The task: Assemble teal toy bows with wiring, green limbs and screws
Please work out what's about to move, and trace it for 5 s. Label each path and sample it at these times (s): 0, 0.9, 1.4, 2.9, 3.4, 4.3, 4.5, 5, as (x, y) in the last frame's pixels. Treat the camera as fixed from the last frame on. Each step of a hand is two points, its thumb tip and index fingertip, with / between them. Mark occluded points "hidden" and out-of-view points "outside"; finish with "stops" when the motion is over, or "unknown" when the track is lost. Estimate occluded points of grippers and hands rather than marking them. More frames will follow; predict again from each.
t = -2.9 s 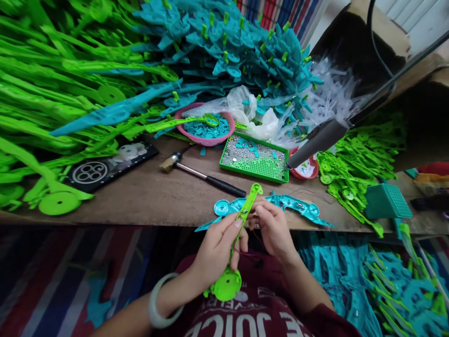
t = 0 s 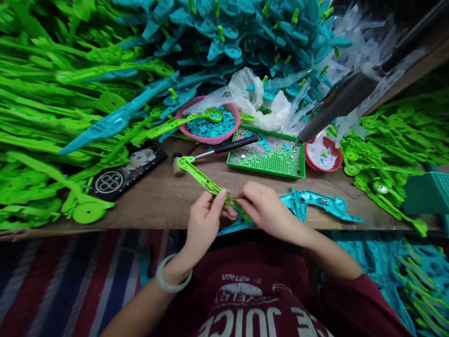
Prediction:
green limb half with hollow inner side: (216, 191) (224, 194) (229, 193) (217, 196) (217, 200) stops
left hand: (228, 192)/(228, 196) (235, 195)/(234, 200) (246, 203)/(240, 196) (226, 198)/(220, 196) (220, 209)/(218, 200) (216, 215)/(229, 210) (220, 214)/(228, 210) (222, 217)/(228, 212)
right hand: (238, 200)/(240, 208) (241, 204)/(244, 206) (245, 204)/(248, 207) (260, 203)/(255, 204) (241, 227)/(235, 213) (248, 205)/(249, 209) (246, 211)/(245, 213) (246, 207)/(249, 210)

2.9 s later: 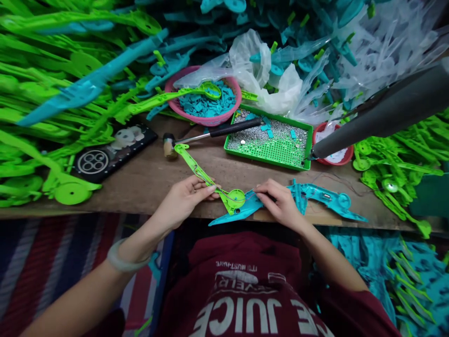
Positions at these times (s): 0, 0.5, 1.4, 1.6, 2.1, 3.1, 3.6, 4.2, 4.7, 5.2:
left hand: (220, 188)/(215, 185) (214, 198)/(212, 189) (210, 205)/(224, 200) (214, 204)/(223, 199) (215, 207)/(223, 201) (240, 213)/(237, 201) (232, 202)/(234, 194) (234, 204)/(241, 197) (246, 206)/(242, 200) (248, 205)/(250, 206)
right hand: (258, 195)/(252, 195) (235, 219)/(229, 204) (244, 195)/(246, 199) (242, 202)/(242, 204) (243, 198)/(246, 201) (238, 201)/(239, 207) (250, 195)/(252, 200) (260, 193)/(248, 198) (265, 198)/(255, 200) (265, 197)/(255, 198)

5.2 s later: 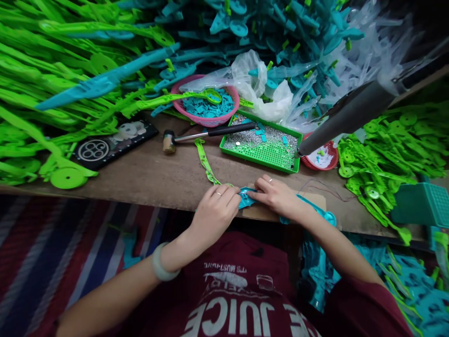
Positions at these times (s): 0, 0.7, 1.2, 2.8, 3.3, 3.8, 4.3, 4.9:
translucent plastic blade insert: hidden hidden hidden hidden hidden (225, 202) (166, 171) (177, 189)
left hand: (237, 201)/(239, 203) (239, 202)/(240, 205) (251, 209)/(248, 198) (259, 196)/(268, 198) (273, 211)/(274, 221) (226, 211)/(239, 212) (183, 178)/(192, 178) (193, 197)/(201, 197)
right hand: (255, 195)/(246, 197) (262, 193)/(251, 195) (271, 200)/(266, 196) (347, 103)/(350, 99) unknown

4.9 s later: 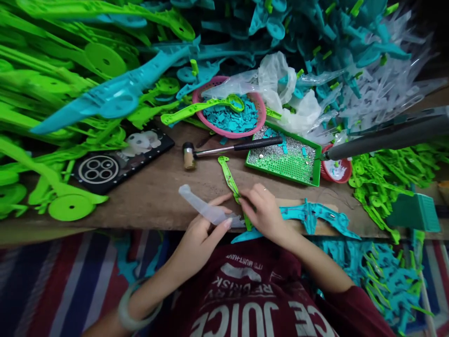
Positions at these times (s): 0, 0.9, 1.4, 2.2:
green limb half with hollow inner side: (236, 192) (235, 189) (233, 189) (227, 170)
translucent plastic blade insert: (208, 211) (240, 200) (247, 195) (322, 219)
left hand: (227, 219)/(231, 216) (233, 215)/(236, 197) (236, 216)/(235, 205) (243, 194)/(229, 198)
right hand: (240, 199)/(236, 196) (239, 205)/(234, 197) (240, 210)/(234, 198) (240, 206)/(235, 201)

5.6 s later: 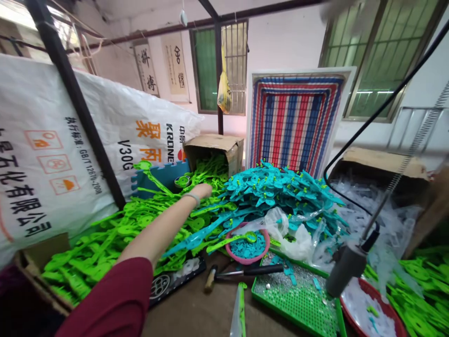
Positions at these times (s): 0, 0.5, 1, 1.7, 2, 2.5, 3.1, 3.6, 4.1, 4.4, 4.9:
small mallet with black grip: (242, 272) (242, 272) (242, 272) (237, 258) (224, 245) stops
translucent plastic blade insert: (236, 318) (236, 318) (236, 318) (236, 318) (236, 318) (236, 318) (236, 318) (236, 318) (236, 318) (236, 318) outside
green limb cover with round disc: hidden (193, 262) outside (273, 303) (249, 332) outside (244, 331) outside outside outside outside
left hand: (220, 195)/(218, 190) (200, 282)/(209, 283) outside (219, 274)/(227, 261) (217, 262)/(219, 254) outside outside outside outside outside outside

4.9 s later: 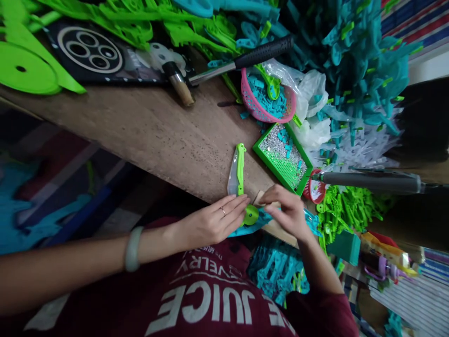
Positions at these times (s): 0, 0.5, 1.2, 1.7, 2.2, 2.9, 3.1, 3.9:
translucent plastic blade insert: (233, 177) (233, 179) (244, 178) stops
green limb cover with round disc: (241, 185) (240, 184) (255, 184) stops
gray electric screwdriver: (368, 182) (368, 182) (374, 191) (360, 168) (344, 161) (321, 136) (310, 130) (403, 164)
left hand: (237, 222)/(249, 213) (241, 228)/(250, 212) (274, 204)/(275, 194) (291, 157)/(299, 148) (244, 236)/(252, 222) (251, 228)/(260, 219) (252, 229)/(261, 219) (271, 178)/(267, 183)
right hand: (264, 211)/(263, 212) (243, 129)/(243, 157) (354, 197)/(348, 182) (334, 161)/(337, 154) (322, 156)/(321, 152) (281, 133)/(274, 119) (269, 132)/(263, 125) (357, 187)/(372, 160)

